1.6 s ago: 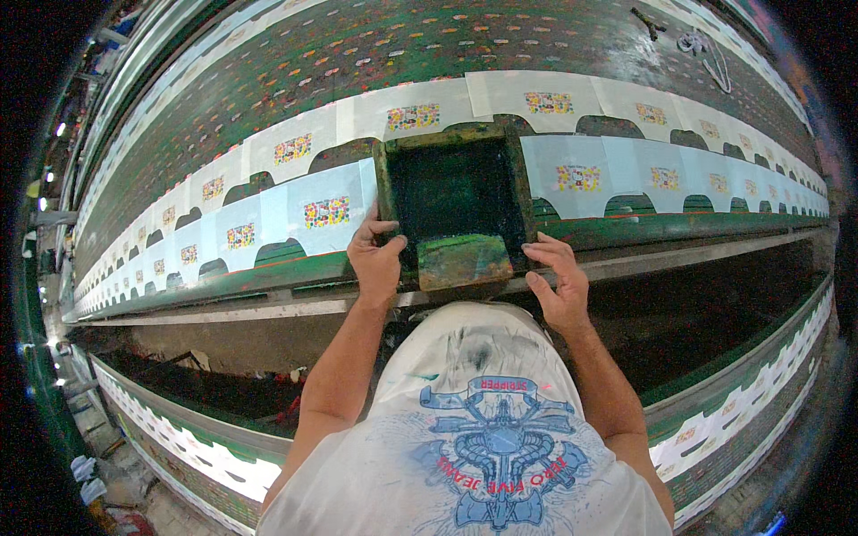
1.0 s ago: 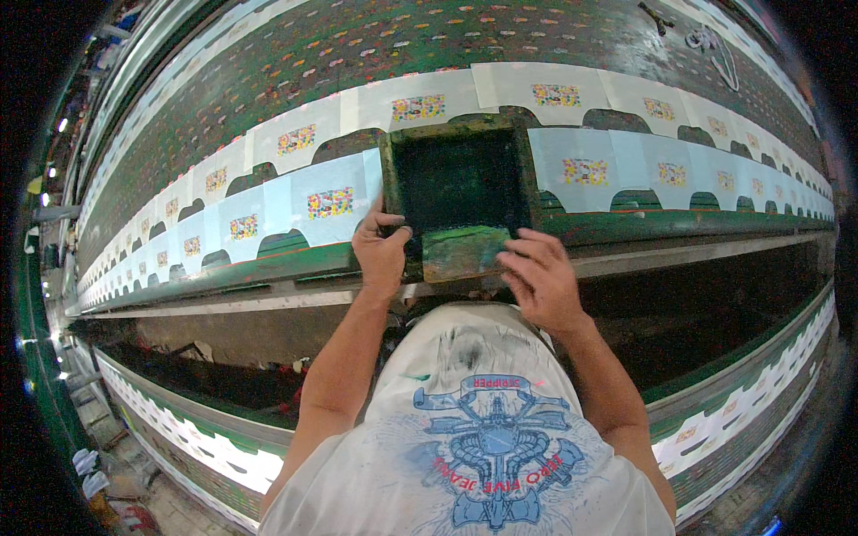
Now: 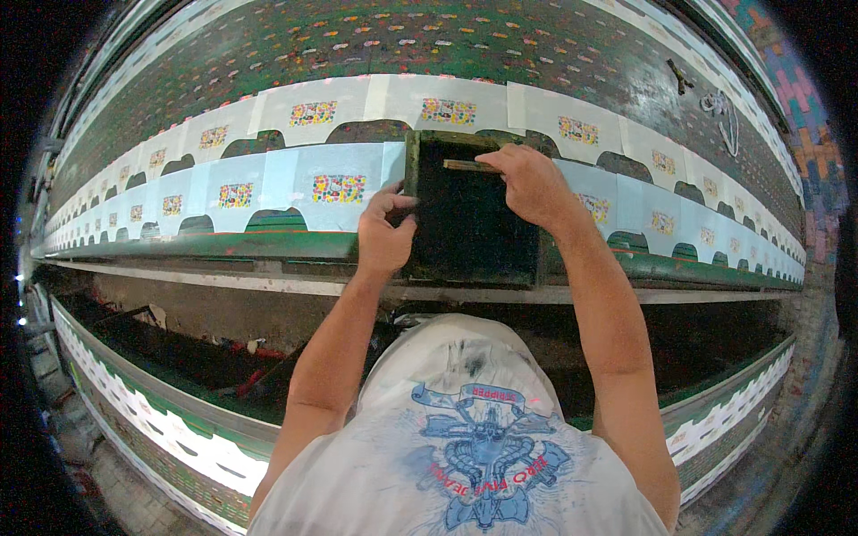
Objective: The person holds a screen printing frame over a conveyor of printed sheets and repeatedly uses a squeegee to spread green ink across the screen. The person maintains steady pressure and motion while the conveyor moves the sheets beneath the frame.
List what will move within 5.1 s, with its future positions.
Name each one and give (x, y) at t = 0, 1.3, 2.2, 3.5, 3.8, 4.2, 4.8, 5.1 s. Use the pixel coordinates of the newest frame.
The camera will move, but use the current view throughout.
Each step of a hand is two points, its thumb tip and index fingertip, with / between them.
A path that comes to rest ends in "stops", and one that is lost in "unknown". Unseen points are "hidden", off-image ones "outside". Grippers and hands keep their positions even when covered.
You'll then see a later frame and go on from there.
ink-stained wooden screen printing frame: (475, 209) (541, 213) (584, 221) (582, 217) (583, 220) (586, 220) (576, 222) (619, 223)
wooden squeegee: (480, 166) (545, 268) (590, 270) (598, 232) (600, 180) (592, 232) (595, 271) (625, 274)
left hand: (411, 217)/(411, 200) (479, 232)/(483, 217) (517, 233)/(517, 224) (530, 229)/(531, 215) (528, 226)/(531, 212) (533, 229)/(536, 216) (528, 236)/(534, 215) (572, 238)/(578, 227)
right hand: (506, 176)/(485, 160) (585, 289)/(594, 268) (627, 298)/(631, 280) (619, 234)/(603, 222) (618, 193)/(601, 176) (608, 245)/(591, 227) (602, 292)/(608, 270) (650, 283)/(656, 267)

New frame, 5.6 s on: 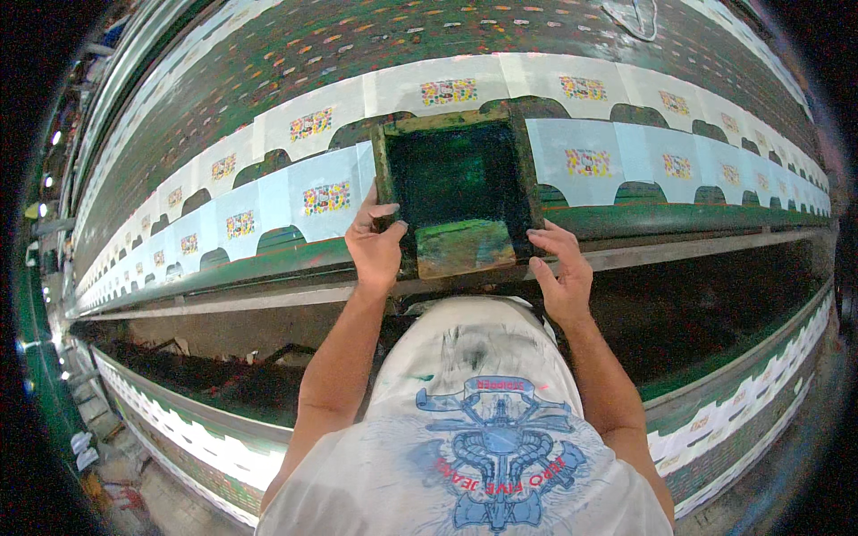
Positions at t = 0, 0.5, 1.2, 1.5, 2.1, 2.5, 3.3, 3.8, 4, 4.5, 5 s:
ink-stained wooden screen printing frame: (456, 192) (457, 193) (465, 187) (462, 189) (462, 191) (465, 185) (567, 176) (585, 178) stops
wooden squeegee: (464, 249) (464, 247) (460, 191) (447, 138) (457, 191) (463, 237) (582, 231) (604, 227) (607, 225) (605, 226) (592, 132)
left hand: (401, 224)/(394, 210) (397, 225)/(391, 214) (404, 211)/(403, 198) (407, 213)/(405, 202) (406, 218)/(403, 209) (411, 218)/(402, 197) (510, 208)/(509, 194) (529, 207)/(527, 197) (528, 208)/(525, 200) (533, 208)/(532, 200) (536, 210)/(535, 203)
right hand: (530, 261)/(532, 238) (526, 261)/(521, 243) (494, 189)/(473, 180) (484, 140)/(459, 127) (492, 200)/(463, 183) (492, 254)/(467, 233) (612, 248)/(606, 230) (634, 243)/(627, 228) (637, 241)/(630, 226) (622, 236)/(609, 224) (612, 139)/(594, 128)

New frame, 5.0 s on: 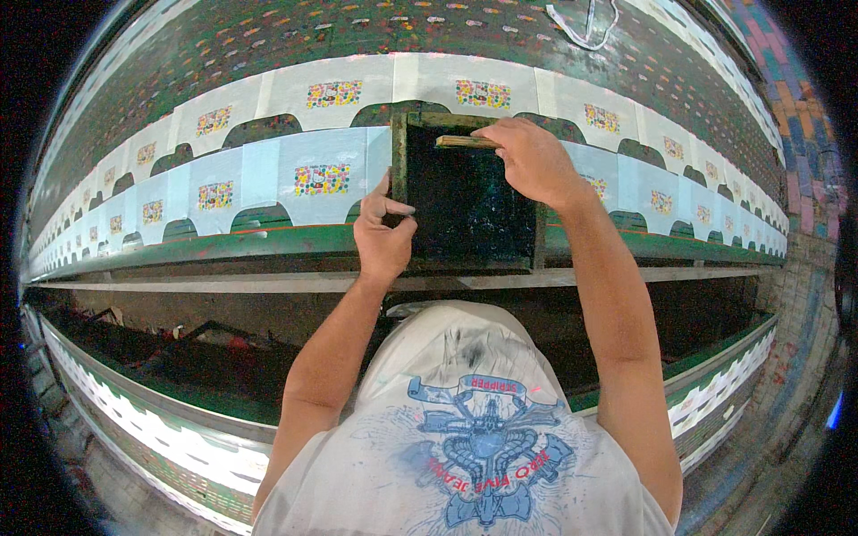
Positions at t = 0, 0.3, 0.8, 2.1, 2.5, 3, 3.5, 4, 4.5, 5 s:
ink-stained wooden screen printing frame: (469, 192) (467, 194) (465, 190) (578, 204) (579, 201) (570, 201) (580, 201) (577, 201) (573, 202) (631, 206)
wooden squeegee: (473, 142) (471, 158) (468, 239) (584, 255) (586, 253) (584, 251) (594, 166) (589, 224) (589, 254) (630, 255)
left hand: (408, 220)/(406, 213) (406, 222)/(406, 216) (408, 221)/(407, 215) (522, 219)/(521, 214) (520, 220)/(522, 215) (521, 219)/(522, 214) (530, 221)/(529, 218) (529, 223)/(531, 221) (526, 218)/(529, 216) (586, 220)/(592, 218)
right hand: (500, 151)/(481, 138) (499, 169)/(476, 152) (489, 257)/(468, 234) (619, 272)/(625, 253) (621, 273)/(627, 255) (591, 272)/(586, 249) (613, 175)/(600, 160) (607, 241)/(590, 219) (599, 279)/(605, 254) (657, 275)/(663, 257)

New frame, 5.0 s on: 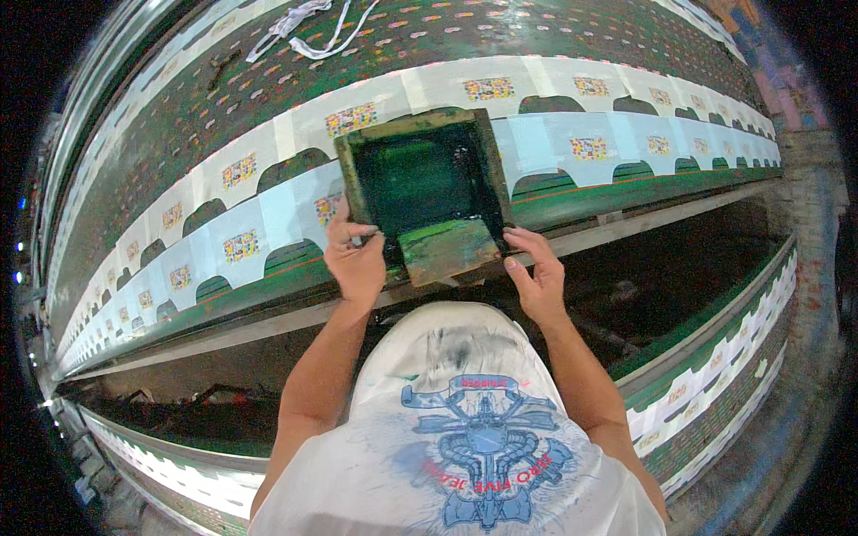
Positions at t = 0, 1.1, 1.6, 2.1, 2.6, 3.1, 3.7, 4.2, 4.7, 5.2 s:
ink-stained wooden screen printing frame: (422, 194) (469, 184) (480, 182) (484, 184) (482, 184) (479, 185) (549, 166) (585, 164) (568, 167) (576, 161)
wooden squeegee: (448, 252) (509, 233) (504, 221) (481, 143) (495, 219) (501, 238) (575, 217) (611, 210) (615, 209) (610, 201)
left hand: (375, 233)/(370, 230) (421, 219)/(414, 217) (422, 210)/(417, 197) (426, 207)/(417, 189) (425, 208)/(418, 189) (431, 217)/(425, 191) (500, 194)/(500, 176) (533, 195)/(530, 181) (531, 196)/(528, 184) (539, 196)/(537, 184)
right hand: (506, 263)/(507, 237) (530, 263)/(522, 242) (525, 223)/(504, 211) (505, 149)/(478, 138) (517, 231)/(491, 212) (510, 261)/(505, 234) (614, 218)/(611, 202) (645, 217)/(644, 202) (640, 226)/(641, 210) (620, 215)/(606, 200)

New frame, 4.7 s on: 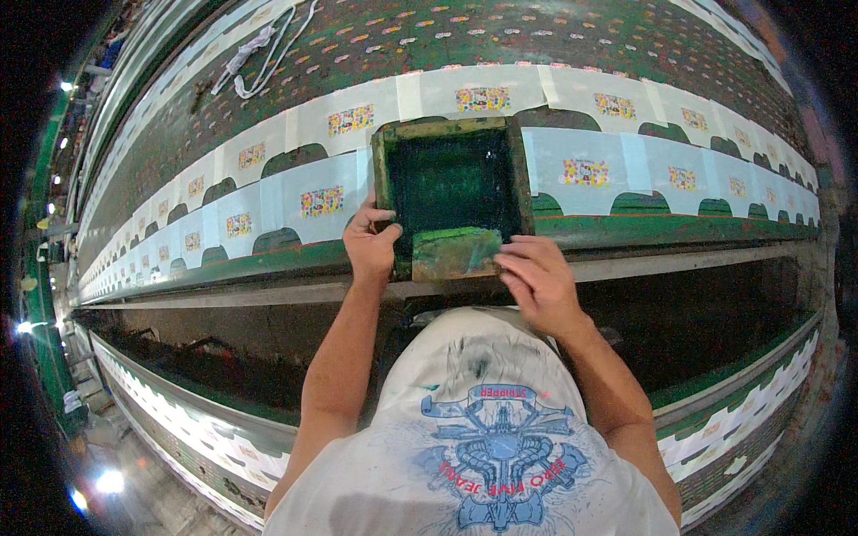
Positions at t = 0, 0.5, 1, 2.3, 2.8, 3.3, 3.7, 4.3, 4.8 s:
ink-stained wooden screen printing frame: (450, 197) (460, 190) (462, 189) (461, 191) (567, 187) (582, 187) (587, 188) (576, 183) (585, 187)
wooden squeegee: (457, 255) (450, 245) (447, 147) (468, 252) (580, 242) (594, 242) (597, 241) (590, 229) (585, 147)
left hand: (396, 228)/(389, 216) (408, 228)/(403, 216) (415, 224)/(413, 219) (408, 223)/(405, 216) (514, 211)/(513, 202) (526, 215)/(522, 208) (529, 214)/(526, 210) (524, 213)/(522, 205) (529, 202)/(529, 190)
right hand: (503, 280)/(499, 260) (471, 262)/(455, 242) (481, 155)/(456, 142) (534, 255)/(540, 233) (630, 253)/(633, 233) (641, 259)/(644, 240) (632, 260)/(637, 244) (612, 241)/(598, 227) (612, 153)/(592, 142)

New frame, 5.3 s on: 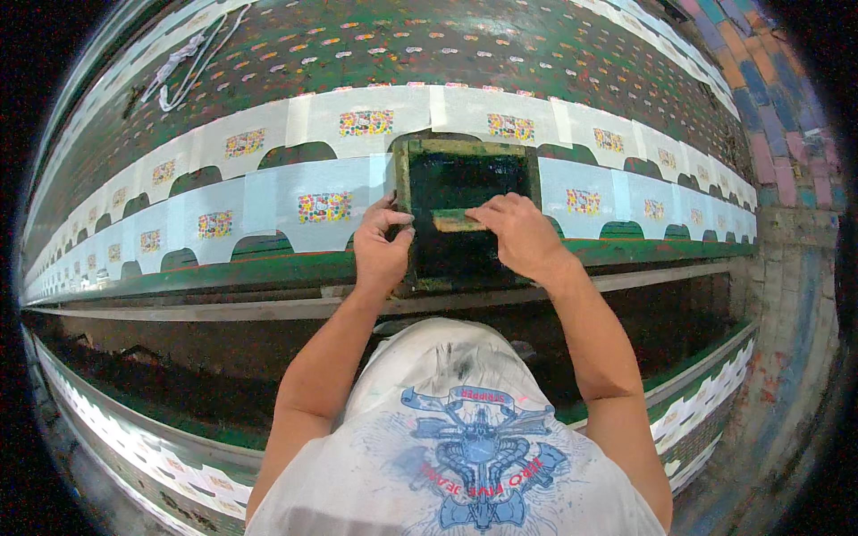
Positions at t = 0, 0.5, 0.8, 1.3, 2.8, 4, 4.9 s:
ink-stained wooden screen printing frame: (469, 214) (468, 212) (465, 215) (554, 211) (569, 209) (572, 216) (581, 213)
wooden squeegee: (469, 220) (473, 270) (471, 270) (556, 260) (588, 251) (583, 217) (582, 260)
left hand: (408, 230)/(408, 219) (414, 235)/(409, 209) (409, 241)/(409, 218) (499, 233)/(505, 215) (525, 232)/(524, 221) (522, 231)/(526, 224) (530, 231)/(533, 214)
right hand: (499, 233)/(473, 213) (485, 294)/(475, 269) (511, 284)/(517, 260) (599, 272)/(603, 255) (603, 269)/(595, 255) (602, 227)/(585, 211) (617, 270)/(625, 250)

